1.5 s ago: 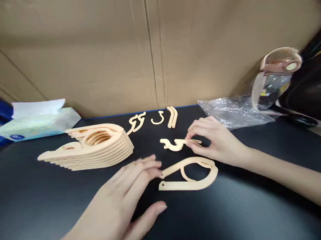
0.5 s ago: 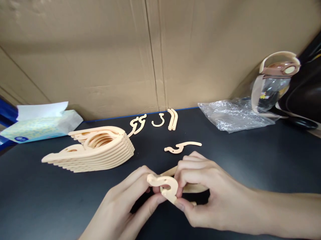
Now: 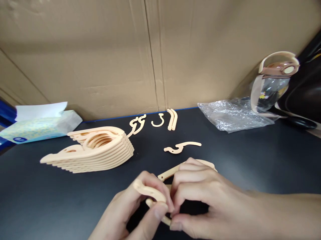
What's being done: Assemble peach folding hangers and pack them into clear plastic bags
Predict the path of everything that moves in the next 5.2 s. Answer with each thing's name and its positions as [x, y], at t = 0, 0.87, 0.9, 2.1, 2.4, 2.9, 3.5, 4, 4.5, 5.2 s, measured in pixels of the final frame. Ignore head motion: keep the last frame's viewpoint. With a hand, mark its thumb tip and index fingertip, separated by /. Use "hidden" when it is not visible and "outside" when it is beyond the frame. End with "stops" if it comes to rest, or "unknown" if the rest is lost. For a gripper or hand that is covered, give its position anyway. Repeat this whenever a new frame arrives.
peach folding hanger body with hook: [193, 171] [181, 187] [181, 187] [185, 181] [185, 182] [183, 179] [185, 180] [184, 182] [183, 173] [185, 174]
peach hanger arm extension: [155, 197] [134, 204] [134, 202] [139, 201] [140, 189] [142, 196] [144, 195] [146, 201] [151, 193] [150, 202]
left hand: [162, 193]/[166, 209] [165, 204]/[130, 215] [165, 204]/[130, 215] [151, 191]/[138, 213] [149, 186]/[145, 199] [154, 189]/[153, 194] [156, 190]/[162, 186] [154, 192]/[158, 200] [155, 193]/[155, 205] [155, 189]/[145, 209]
right hand: [168, 221]/[177, 222] [178, 178]/[184, 187] [178, 177]/[183, 185] [179, 191]/[189, 184] [179, 194]/[188, 182] [183, 173]/[188, 175] [183, 163]/[185, 168] [184, 169]/[182, 166] [182, 155]/[180, 157] [181, 154]/[181, 154]

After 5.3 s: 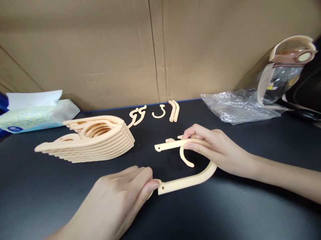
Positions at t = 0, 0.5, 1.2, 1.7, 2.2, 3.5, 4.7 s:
peach folding hanger body with hook: [189, 163] [189, 164] [188, 169] [188, 169] stops
peach hanger arm extension: [152, 191] [149, 195] [144, 191] [150, 190] [151, 194] [152, 200] [152, 203]
left hand: [157, 179]/[145, 201] [171, 196]/[143, 208] [161, 183]/[144, 202] [163, 188]/[146, 205] [159, 187]/[145, 208] [155, 189]/[146, 212] [162, 192]/[149, 212]
right hand: [184, 143]/[183, 144] [183, 145]/[184, 145] [184, 150]/[183, 150] [183, 149]/[183, 151] [182, 149]/[183, 151] [182, 149]/[183, 152] [183, 151]/[183, 155]

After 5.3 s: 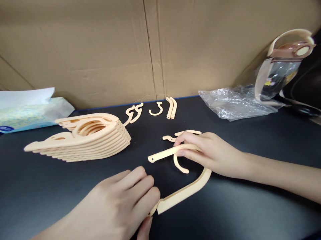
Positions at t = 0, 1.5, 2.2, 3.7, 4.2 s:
peach folding hanger body with hook: [183, 170] [183, 167] [180, 165] [176, 162] [176, 163]
peach hanger arm extension: [152, 211] [166, 161] [168, 172] [175, 189] [173, 189]
left hand: [146, 202]/[150, 221] [139, 179]/[165, 177] [157, 194]/[162, 183] [157, 198]/[167, 205] [159, 200]/[168, 205]
right hand: [175, 151]/[177, 154] [178, 149]/[176, 148] [184, 147]/[176, 143] stops

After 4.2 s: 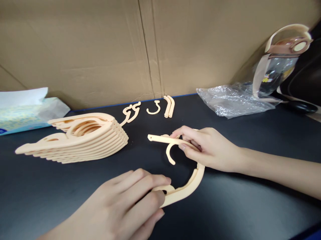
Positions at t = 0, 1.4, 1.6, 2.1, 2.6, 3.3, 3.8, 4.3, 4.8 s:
peach folding hanger body with hook: [174, 162] [174, 165] [174, 166] [174, 166] [172, 163] [164, 178] [159, 175] stops
peach hanger arm extension: [171, 189] [163, 167] [163, 165] [164, 162] [162, 156] [157, 147] [149, 148] [151, 148] [159, 147]
left hand: [156, 201]/[166, 205] [149, 174]/[153, 180] [148, 173]/[153, 177] [147, 174]/[154, 172] [149, 176]/[157, 168] [151, 180]/[159, 157] [150, 182]/[152, 162] [152, 188]/[154, 162] [155, 196]/[159, 160]
right hand: [181, 145]/[172, 141] [183, 148]/[170, 143] [183, 148]/[170, 142] [183, 149]/[169, 143] [179, 150]/[169, 145] [178, 180]/[166, 169] [176, 174]/[159, 160] [175, 173]/[159, 159] [178, 165]/[168, 161]

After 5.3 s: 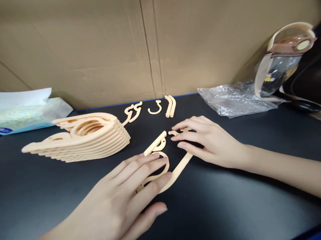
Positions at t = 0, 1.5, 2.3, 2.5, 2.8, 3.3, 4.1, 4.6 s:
peach folding hanger body with hook: [161, 173] [149, 152] [144, 151] [144, 151] [144, 151] [146, 153] [160, 169] [165, 167]
peach hanger arm extension: [160, 146] [165, 133] [163, 137] [163, 137] [164, 136] [158, 136] [167, 135] [167, 133]
peach hanger arm extension: [176, 133] [180, 141] [188, 143] [188, 143] [193, 141] [184, 157] [198, 150] [203, 155]
left hand: [158, 195]/[172, 178] [153, 180]/[162, 169] [149, 184]/[162, 170] [149, 182]/[162, 169] [150, 181]/[163, 176] [156, 178]/[166, 176] [178, 171]/[178, 145] [175, 168]/[175, 170]
right hand: [180, 143]/[173, 141] [182, 136]/[179, 143] [187, 133]/[175, 131] [187, 134]/[176, 131] [191, 132]/[188, 138] [186, 149]/[187, 158] [194, 155]/[184, 154] [199, 156]/[191, 160]

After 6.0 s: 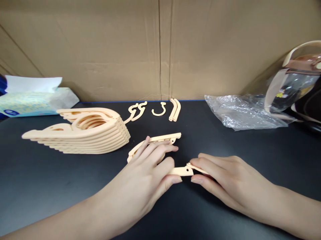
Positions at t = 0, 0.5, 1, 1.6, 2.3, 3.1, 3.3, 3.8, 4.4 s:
peach folding hanger body with hook: [176, 171] [176, 173] [176, 174] [177, 175] [177, 176] [157, 168] [158, 168] [159, 171] [158, 172]
peach hanger arm extension: [170, 141] [170, 143] [171, 144] [171, 144] [171, 144] [165, 132] stops
peach hanger arm extension: [201, 170] [199, 173] [199, 176] [198, 180] [199, 184] [214, 162] [213, 161] [193, 154] [189, 163]
left hand: [176, 174]/[172, 178] [177, 175]/[173, 179] [178, 178]/[174, 180] [178, 178]/[176, 177] [177, 178]/[176, 178] [170, 165]/[169, 159] [171, 165]/[171, 155] [173, 173]/[173, 155] [177, 176]/[169, 144]
right hand: [195, 173]/[195, 176] [196, 176]/[194, 175] [197, 174]/[194, 168] [192, 189]/[193, 170] [194, 193]/[195, 174] [206, 164]/[202, 167] [210, 164]/[208, 170] [208, 168]/[199, 174] [211, 171]/[190, 172]

